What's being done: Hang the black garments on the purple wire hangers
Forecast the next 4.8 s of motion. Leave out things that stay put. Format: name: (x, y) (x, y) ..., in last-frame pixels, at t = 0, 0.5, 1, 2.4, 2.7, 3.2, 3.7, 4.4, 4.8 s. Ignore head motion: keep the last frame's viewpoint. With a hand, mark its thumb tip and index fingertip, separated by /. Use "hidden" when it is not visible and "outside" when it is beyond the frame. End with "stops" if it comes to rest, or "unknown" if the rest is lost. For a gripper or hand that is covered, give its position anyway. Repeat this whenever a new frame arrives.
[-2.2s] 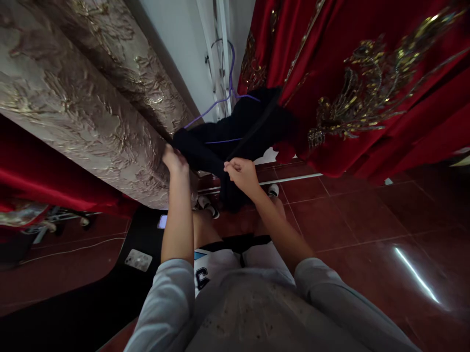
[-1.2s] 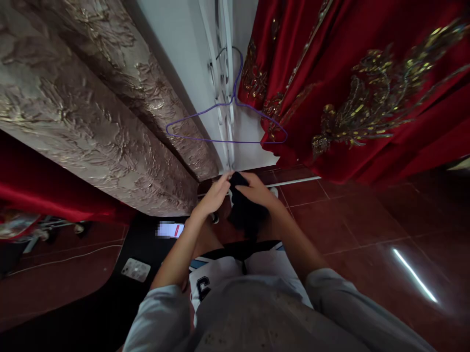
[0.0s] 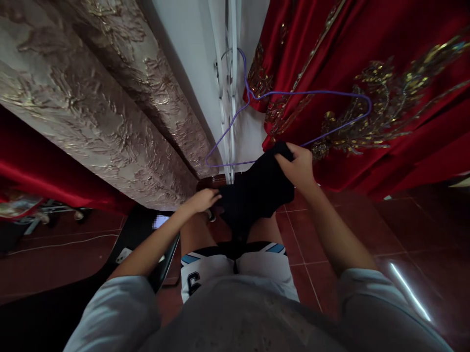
black zip-up garment: (251, 194) (233, 189) (237, 187) (241, 164) (253, 161) (215, 214) (230, 152) (237, 157) (234, 158)
purple wire hanger: (268, 112) (268, 112) (258, 119) (233, 106) (253, 88) (213, 177) (206, 82) (222, 114) (222, 114)
left hand: (221, 197)/(218, 202) (200, 155)/(207, 148) (187, 161)/(204, 147) (206, 111)/(206, 123) (239, 110)/(236, 94) (213, 188)/(220, 188) (203, 160)/(207, 147) (235, 189)/(231, 183) (230, 189)/(226, 184)
right hand: (277, 154)/(282, 160) (266, 157)/(270, 161) (266, 155)/(268, 160) (301, 123)/(288, 138) (308, 132)/(303, 134) (252, 176)/(249, 167) (297, 95)/(289, 108) (233, 194)/(235, 206) (233, 195)/(237, 206)

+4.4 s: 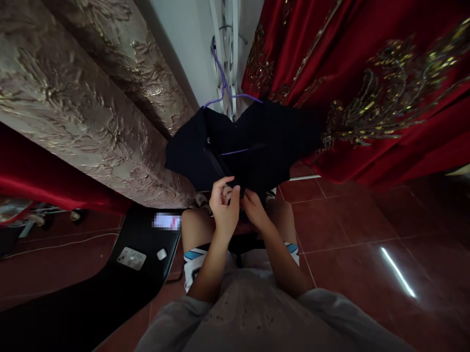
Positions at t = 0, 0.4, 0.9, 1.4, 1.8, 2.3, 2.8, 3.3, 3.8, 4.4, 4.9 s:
black zip-up garment: (239, 152) (236, 153) (233, 152) (233, 167) (237, 151) (252, 145) (239, 178) (227, 191) (226, 180) (225, 183) (247, 161)
purple wire hanger: (229, 104) (229, 104) (229, 104) (229, 104) (229, 104) (229, 104) (229, 104) (229, 104) (229, 104) (236, 117) (224, 100)
left hand: (238, 186)/(234, 180) (233, 186)/(228, 181) (230, 195)/(232, 196) (226, 160)/(227, 147) (163, 118)/(170, 117) (165, 153)/(175, 158) (203, 168)/(210, 175) (215, 212)/(214, 208) (172, 155)/(169, 165) (184, 135)/(179, 130) (183, 121)/(179, 123)
right hand: (235, 191)/(238, 202) (236, 191)/(240, 203) (226, 184)/(231, 197) (230, 123)/(235, 145) (221, 161)/(230, 173) (244, 180)/(245, 191) (227, 193)/(230, 183) (226, 152)/(225, 150) (253, 147)/(258, 153) (256, 158)/(253, 154) unknown

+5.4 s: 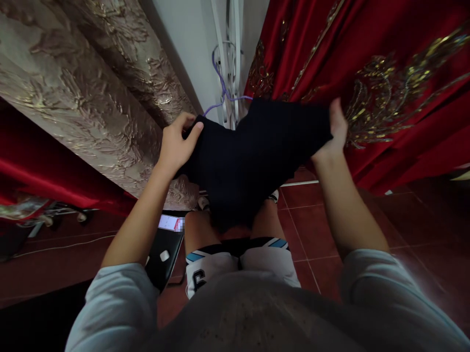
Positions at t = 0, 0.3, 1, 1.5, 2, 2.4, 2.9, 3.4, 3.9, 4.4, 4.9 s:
black zip-up garment: (246, 156) (226, 182) (233, 152) (238, 160) (235, 157) (240, 156) (236, 163) (249, 154) (252, 157) (248, 201) (249, 188)
purple wire hanger: (226, 100) (181, 121) (266, 88) (240, 111) stops
left hand: (201, 127)/(195, 126) (192, 120)/(187, 120) (182, 155)/(204, 158) (209, 181)/(204, 177) (224, 197)/(217, 186) (243, 201)/(242, 205) (247, 188)/(245, 190) (192, 126)/(194, 125) (225, 170)/(225, 172) (233, 192)/(233, 198) (238, 212)/(231, 217)
right hand: (306, 101)/(281, 119) (254, 160)/(240, 161) (272, 142)/(293, 109) (262, 159)/(273, 137) (241, 194)/(248, 203) (244, 198)/(250, 209) (243, 127)/(243, 145) (235, 162)/(241, 173) (255, 175)/(253, 179) (243, 173)/(239, 174) (249, 148)/(253, 155)

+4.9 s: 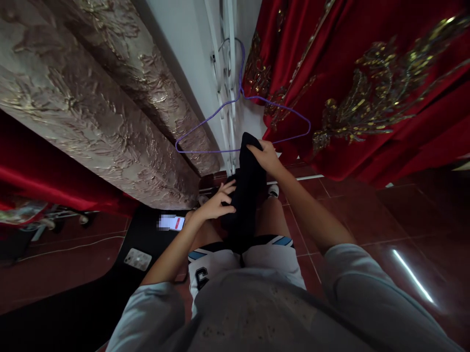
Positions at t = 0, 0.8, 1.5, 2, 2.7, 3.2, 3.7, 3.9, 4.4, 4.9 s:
black zip-up garment: (248, 186) (244, 180) (244, 181) (257, 169) (254, 163) (237, 206) (218, 189) (222, 171) (234, 155) (243, 157)
purple wire hanger: (242, 115) (242, 115) (260, 106) (233, 103) (237, 94) (207, 165) (187, 147) (175, 111) (203, 82) (225, 106)
left hand: (238, 210)/(231, 215) (194, 169)/(203, 163) (216, 134)/(217, 128) (206, 117)/(210, 112) (213, 119)/(215, 106) (222, 174)/(226, 158) (183, 150)/(177, 141) (205, 142)/(200, 142) (190, 149)/(197, 151) (222, 168)/(224, 157)
right hand: (247, 145)/(251, 152) (269, 143)/(281, 149) (276, 143)/(273, 136) unknown

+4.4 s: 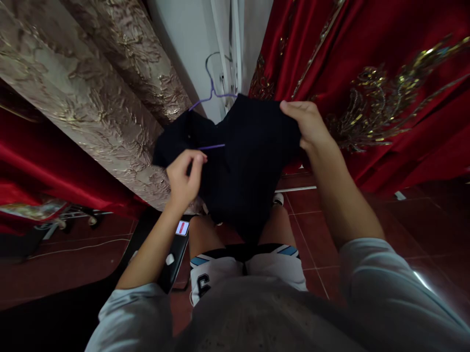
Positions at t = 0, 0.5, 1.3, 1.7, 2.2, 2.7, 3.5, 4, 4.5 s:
black zip-up garment: (239, 161) (247, 164) (239, 158) (240, 164) (234, 157) (246, 188) (235, 183) (252, 164) (247, 165)
purple wire hanger: (214, 100) (231, 119) (231, 119) (231, 119) (231, 119) (231, 119) (231, 119) (230, 116) (229, 114)
left hand: (200, 156)/(205, 157) (227, 173)/(230, 164) (240, 200)/(238, 204) (238, 175)/(237, 164) (173, 134)/(180, 140) (226, 174)/(226, 174) (187, 159)/(189, 158) (198, 132)/(198, 132) (201, 131)/(203, 133)
right hand: (280, 105)/(278, 116) (309, 142)/(310, 136) (234, 185)/(238, 195) (236, 132)/(240, 148) (233, 176)/(239, 184) (229, 194)/(232, 181) (256, 155)/(264, 163) (301, 133)/(303, 134) unknown

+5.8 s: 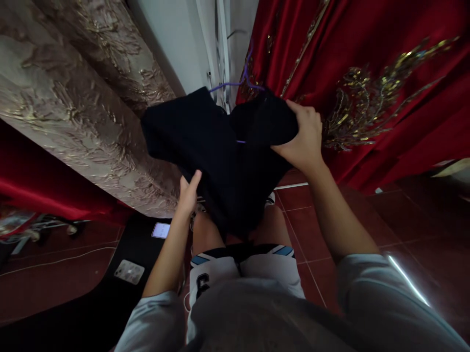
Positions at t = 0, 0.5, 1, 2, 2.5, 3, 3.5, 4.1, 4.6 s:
black zip-up garment: (231, 156) (233, 160) (236, 163) (238, 157) (240, 162) (242, 150) (242, 202) (234, 192) (227, 184)
purple wire hanger: (240, 90) (232, 97) (234, 112) stops
left hand: (195, 170)/(198, 162) (200, 174)/(199, 169) (212, 195)/(206, 190) (236, 199)/(237, 202) (235, 143)/(237, 138) (193, 163)/(194, 170) (242, 166)/(243, 167) (196, 193)/(194, 199) (185, 165)/(181, 171)
right hand: (270, 143)/(285, 105) (266, 140)/(279, 102) (245, 178)/(254, 170) (238, 173)/(238, 182) (241, 131)/(242, 148) (228, 175)/(233, 183) (235, 186)/(235, 177) (243, 150)/(248, 156) (256, 156)/(258, 160)

